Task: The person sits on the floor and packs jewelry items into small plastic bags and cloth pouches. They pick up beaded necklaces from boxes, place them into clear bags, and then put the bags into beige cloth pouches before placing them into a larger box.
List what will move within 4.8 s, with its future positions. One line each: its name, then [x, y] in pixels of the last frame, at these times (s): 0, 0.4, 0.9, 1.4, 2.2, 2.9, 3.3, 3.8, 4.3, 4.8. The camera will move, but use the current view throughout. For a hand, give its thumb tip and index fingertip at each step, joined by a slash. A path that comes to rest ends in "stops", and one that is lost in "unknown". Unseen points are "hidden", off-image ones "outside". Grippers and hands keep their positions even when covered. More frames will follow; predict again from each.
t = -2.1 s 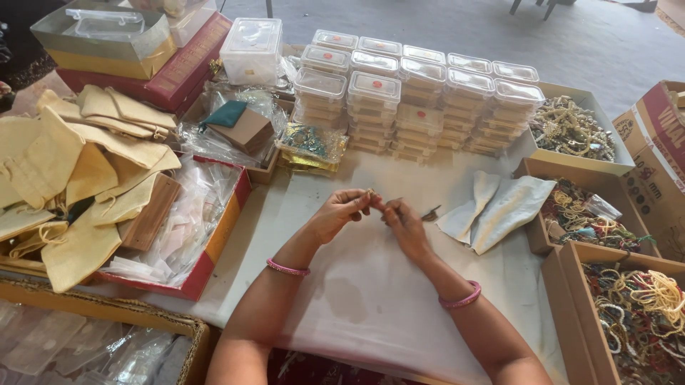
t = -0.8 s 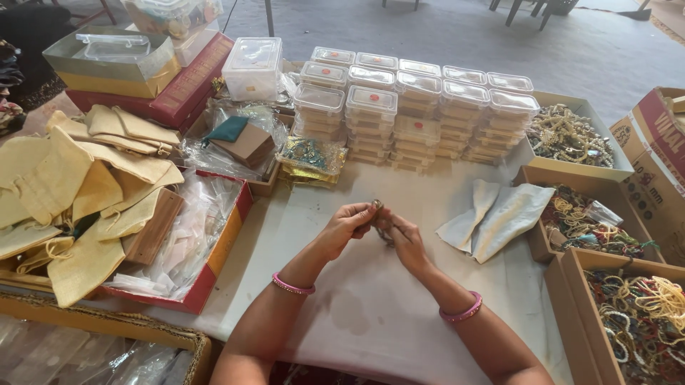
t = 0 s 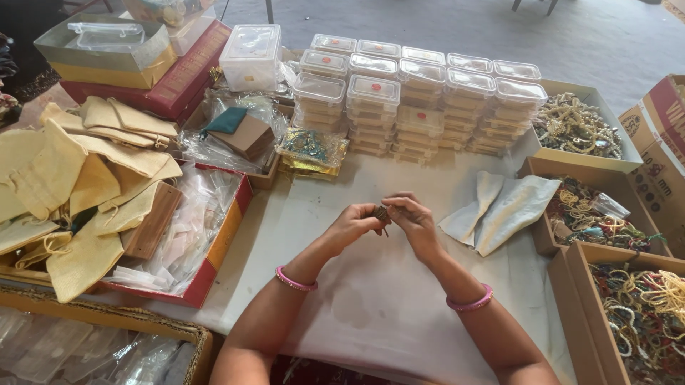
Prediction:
dark beaded necklace: [381, 216] [375, 206] [376, 216] [368, 222] [368, 233] stops
small clear plastic bag: hidden hidden hidden hidden hidden hidden [236, 130] [359, 204] hidden hidden
left hand: [381, 223]/[385, 221] [374, 212]/[381, 203] [375, 209]/[374, 202] [239, 122]/[244, 116] [222, 148]/[221, 143] [228, 142]/[229, 141] [222, 116]/[215, 116] [352, 192]/[352, 178] [218, 166]/[214, 162] [221, 185]/[216, 184]
right hand: [391, 211]/[384, 202] [382, 220]/[376, 207] [387, 216]/[381, 204] [380, 220]/[375, 211] [377, 227]/[371, 222] stops

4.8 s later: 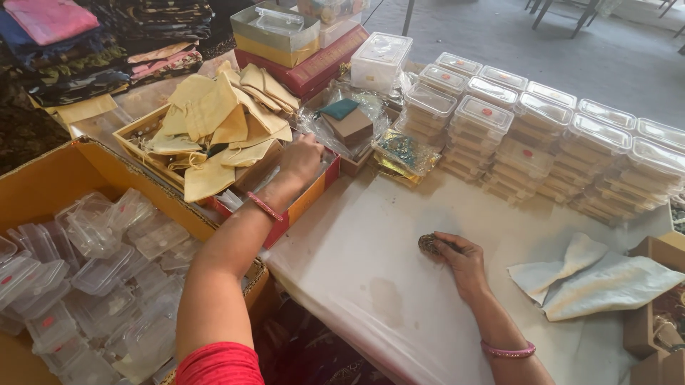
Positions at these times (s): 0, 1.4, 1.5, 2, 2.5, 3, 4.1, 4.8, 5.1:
dark beaded necklace: [428, 244] [438, 243] [437, 245] [444, 251] [442, 245] [445, 249] [454, 249] [452, 251] [455, 238]
small clear plastic bag: hidden [442, 230] [442, 232] [449, 223] [450, 230] [453, 233] [451, 238] [448, 249] [442, 239]
left hand: [319, 158]/[315, 157] [442, 223]/[442, 211] [443, 223]/[442, 209] [450, 233]/[445, 229] [444, 223]/[443, 231] [450, 235]/[447, 230] [446, 238]/[439, 235] [456, 254]/[456, 229] [449, 248]/[446, 227]
right hand: [440, 242]/[435, 235] [456, 236]/[443, 233] [450, 240]/[443, 237] [446, 243]/[447, 241] [453, 238]/[448, 238] [447, 243]/[448, 240] [457, 241]/[456, 238] [455, 243]/[455, 240] [461, 235]/[459, 231]

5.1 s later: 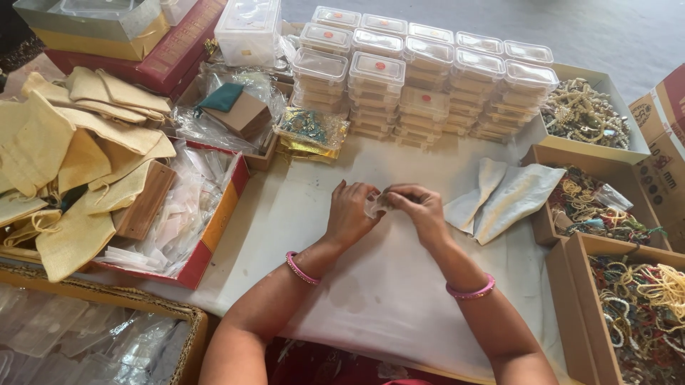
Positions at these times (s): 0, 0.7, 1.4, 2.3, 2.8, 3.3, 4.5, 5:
dark beaded necklace: [386, 201] [373, 206] [375, 209] [377, 211] [379, 209] [388, 186] [400, 180] hidden
small clear plastic bag: [375, 206] [370, 208] [375, 210] [378, 211] [379, 208] [388, 185] [400, 177] [391, 184]
left hand: [383, 212]/[375, 193] [375, 210]/[371, 196] [375, 212]/[371, 168] [394, 220]/[369, 162] [386, 218]/[380, 182] [386, 157]/[389, 144] [402, 179]/[396, 153] [350, 129]/[345, 113]
right hand: [391, 197]/[388, 193] [377, 213]/[374, 200] [376, 208]/[377, 197] [381, 204]/[380, 198] [394, 215]/[394, 212] [397, 179]/[395, 173] [397, 188]/[412, 160] [385, 207]/[398, 171]

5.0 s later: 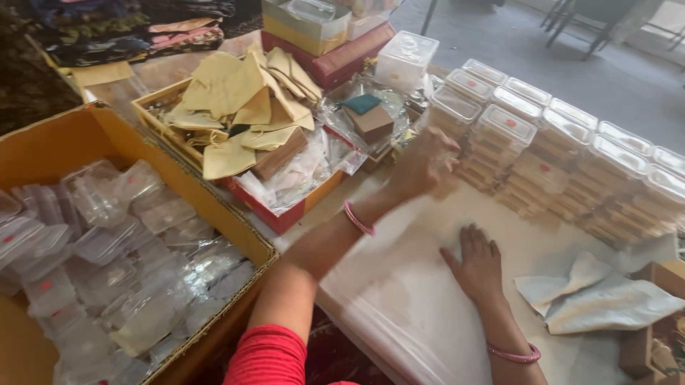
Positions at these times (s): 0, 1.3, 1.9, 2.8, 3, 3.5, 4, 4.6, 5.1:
small clear plastic bag: [466, 228] hidden [476, 244] [469, 238] [466, 240] [467, 242] [465, 247] hidden hidden
beige cloth drawstring pouch: [236, 86] [206, 83] [448, 194] [448, 209] [450, 208] [461, 214] [460, 214] [465, 209] [473, 222]
left hand: [452, 162]/[454, 147] [195, 53]/[192, 61] [442, 171]/[446, 156] [452, 228]/[453, 228] [451, 227]/[459, 225] [455, 240]/[467, 231] [452, 236]/[467, 229] [454, 233]/[470, 222] [452, 234]/[472, 222]
right hand: [450, 245]/[477, 219] [466, 244]/[481, 230] [463, 248]/[486, 230] [486, 244]/[483, 230] [478, 242]/[480, 237] [471, 246]/[476, 245] [461, 254]/[472, 247] [456, 249]/[463, 231] [452, 249]/[457, 237]

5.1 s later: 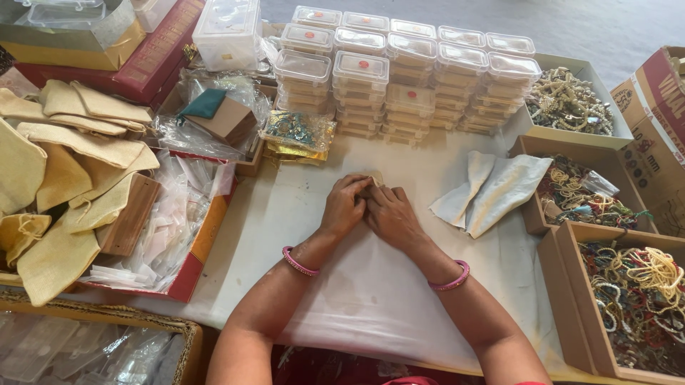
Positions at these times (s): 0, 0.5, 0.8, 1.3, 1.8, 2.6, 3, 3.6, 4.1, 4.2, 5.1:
small clear plastic bag: hidden hidden hidden [372, 212] hidden hidden hidden [374, 206] [382, 201] [384, 199] hidden
beige cloth drawstring pouch: [370, 180] [372, 182] [370, 181] [365, 179] [367, 178] [364, 176] [364, 177] [362, 178] [370, 183] [373, 184] [380, 220]
left hand: [359, 198]/[371, 178] [361, 199]/[373, 180] [362, 197]/[365, 183] [357, 194]/[363, 178] [365, 199]/[370, 191] [363, 204]/[366, 187] [365, 203]/[373, 189] [363, 202]/[373, 191] [367, 201]/[374, 191] [371, 203]/[376, 190] [386, 218]/[368, 159]
right hand: [366, 212]/[364, 199] [364, 213]/[366, 197] [363, 215]/[365, 196] [371, 225]/[374, 193] [374, 210]/[376, 206] [367, 207]/[364, 199] [375, 208]/[372, 200] [372, 215]/[373, 181] [380, 204]/[381, 187] [379, 203]/[384, 187] [386, 201]/[393, 194]

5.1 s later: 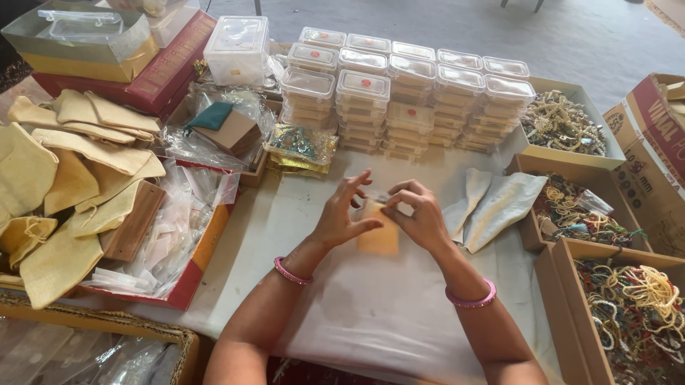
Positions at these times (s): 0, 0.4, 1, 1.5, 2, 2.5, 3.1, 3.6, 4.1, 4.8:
beige cloth drawstring pouch: [378, 229] [372, 219] [376, 215] [378, 212] [378, 208] [372, 211] [374, 209] [375, 208] [384, 195] [369, 216]
left hand: [383, 227]/[367, 170] [383, 236]/[365, 174] [372, 215]/[376, 204] [346, 218]/[348, 213] [352, 206]/[349, 197] [363, 209]/[364, 196] [363, 235]/[375, 185] [362, 225]/[376, 185] [372, 206]/[380, 181] [341, 215]/[340, 205]
right hand: [384, 211]/[390, 204] [380, 217]/[384, 212] [389, 216]/[386, 202] [408, 214]/[404, 209] [380, 220]/[376, 216] [366, 238]/[368, 236] [372, 233]/[375, 227] [373, 228]/[369, 221] [382, 206]/[380, 202] [372, 239]/[367, 232]

